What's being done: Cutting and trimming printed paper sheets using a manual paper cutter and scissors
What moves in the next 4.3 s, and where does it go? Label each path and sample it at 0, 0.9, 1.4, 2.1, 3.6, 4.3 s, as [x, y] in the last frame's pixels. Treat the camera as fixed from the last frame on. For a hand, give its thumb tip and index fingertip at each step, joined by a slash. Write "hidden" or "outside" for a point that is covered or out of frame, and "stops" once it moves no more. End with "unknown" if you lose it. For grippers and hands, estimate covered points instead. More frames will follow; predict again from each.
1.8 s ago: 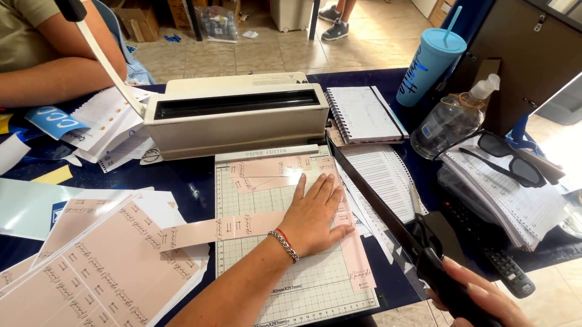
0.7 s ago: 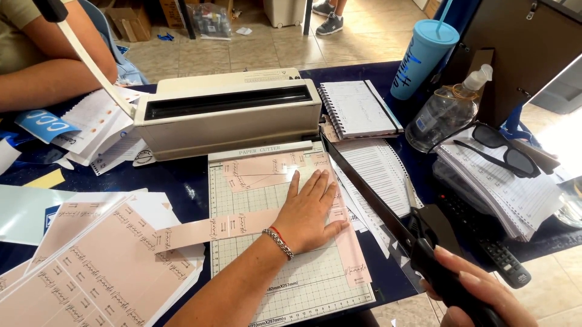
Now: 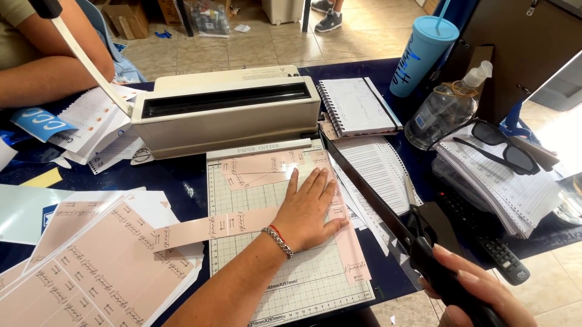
black paper cutter blade arm: [407, 241] [405, 243] [406, 246] [405, 245] [384, 268] [387, 267]
left hand: [349, 221]/[335, 181] [348, 222]/[334, 182] [348, 227]/[334, 182] [349, 230]/[332, 177] [350, 235]/[330, 166] [350, 235]/[330, 164]
right hand: [456, 308]/[462, 277] [457, 302]/[464, 282] [455, 303]/[463, 282] [448, 310]/[458, 282] outside/[418, 324] outside/[420, 324]

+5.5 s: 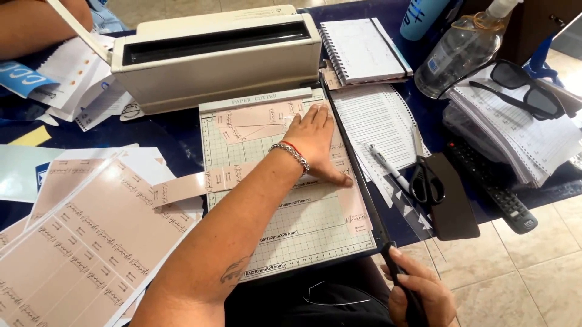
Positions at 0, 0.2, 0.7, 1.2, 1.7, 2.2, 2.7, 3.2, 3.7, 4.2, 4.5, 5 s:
black paper cutter blade arm: [375, 218] [372, 219] [393, 216] [401, 212] [390, 212] [382, 213] [380, 213] [379, 214] [383, 214] [381, 214] [374, 218] [393, 207]
pink printed label strip: [344, 171] [344, 170] [360, 182] [356, 184] [346, 154] [346, 153] [346, 152] [347, 153] [348, 157] [348, 158] [320, 163] [320, 172]
left hand: [353, 187]/[332, 114] [352, 188]/[332, 114] [364, 192]/[336, 134] [366, 227]/[357, 186] [360, 194]/[343, 157] [360, 192]/[345, 154] [360, 193]/[344, 154] [360, 194]/[344, 154] [359, 195]/[344, 154] [360, 195]/[345, 152] [360, 196]/[345, 153] [363, 216]/[344, 215]
right hand: [397, 286]/[402, 281] [388, 286]/[399, 279] [412, 278]/[424, 268] [425, 262]/[434, 256] [416, 267]/[415, 261] [405, 274]/[408, 265] [403, 275]/[407, 269] [404, 276]/[407, 268] [407, 276]/[411, 268] [404, 275]/[408, 268] [396, 280]/[401, 274] [421, 264]/[424, 255]

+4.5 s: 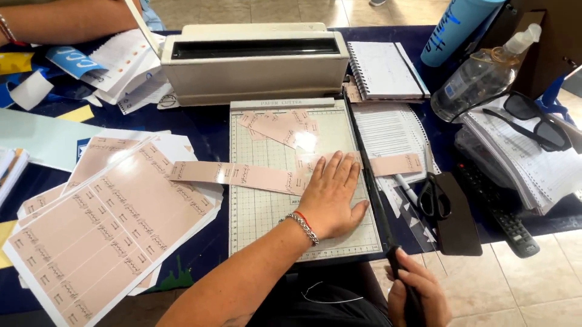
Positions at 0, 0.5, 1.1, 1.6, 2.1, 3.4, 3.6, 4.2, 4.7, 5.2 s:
black paper cutter blade arm: [382, 223] [401, 212] [411, 202] [396, 206] [393, 208] [392, 211] [391, 211] [386, 214] [382, 220] [382, 224]
pink printed label strip: [335, 169] [334, 176] [351, 170] [356, 168] [356, 170] stops
left hand: [369, 203]/[359, 163] [370, 221]/[353, 219] [362, 194]/[353, 166] [361, 188]/[357, 153] [363, 185]/[358, 151] [362, 186]/[358, 152] [362, 185]/[358, 151] [368, 186]/[359, 151] [367, 187]/[358, 153] [372, 198]/[360, 138]
right hand: [397, 282]/[402, 277] [423, 264]/[427, 257] [445, 242]/[443, 237] [425, 261]/[423, 252] [414, 268]/[415, 259] [411, 271]/[412, 262] [410, 271]/[411, 262] [406, 273]/[406, 266] [393, 279]/[395, 274] [402, 196]/[406, 174]

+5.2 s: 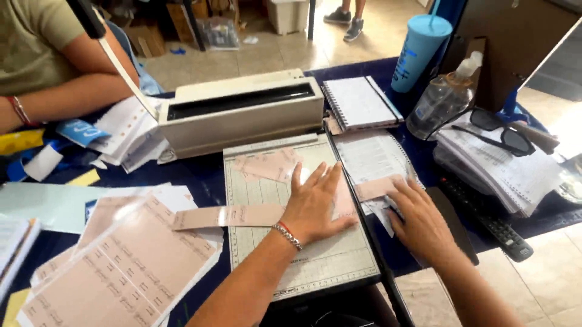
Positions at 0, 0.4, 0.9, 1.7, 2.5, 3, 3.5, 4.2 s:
black paper cutter blade arm: [375, 250] [375, 250] [375, 250] [375, 250] [385, 252] [384, 214] [388, 207] [395, 211]
pink printed label strip: [344, 198] [346, 222] [333, 214] [280, 156] stops
short pink label piece: [378, 188] [362, 203] [334, 228] hidden hidden hidden hidden hidden
long pink printed label strip: [236, 216] [236, 216] [236, 216] [242, 228] [280, 263] [321, 254] stops
left hand: [359, 220]/[339, 166] [359, 290]/[354, 249] [341, 278]/[341, 263] [230, 233]/[230, 226] [273, 257]/[282, 238] [340, 196]/[336, 173] [346, 155]/[341, 155] [344, 168]/[345, 164]
right hand: [389, 214]/[389, 193] [392, 180]/[384, 180] [347, 220]/[338, 217] [340, 186]/[336, 161] [408, 320]/[410, 274] [429, 254]/[444, 216] [432, 242]/[449, 205] [429, 244]/[445, 206]

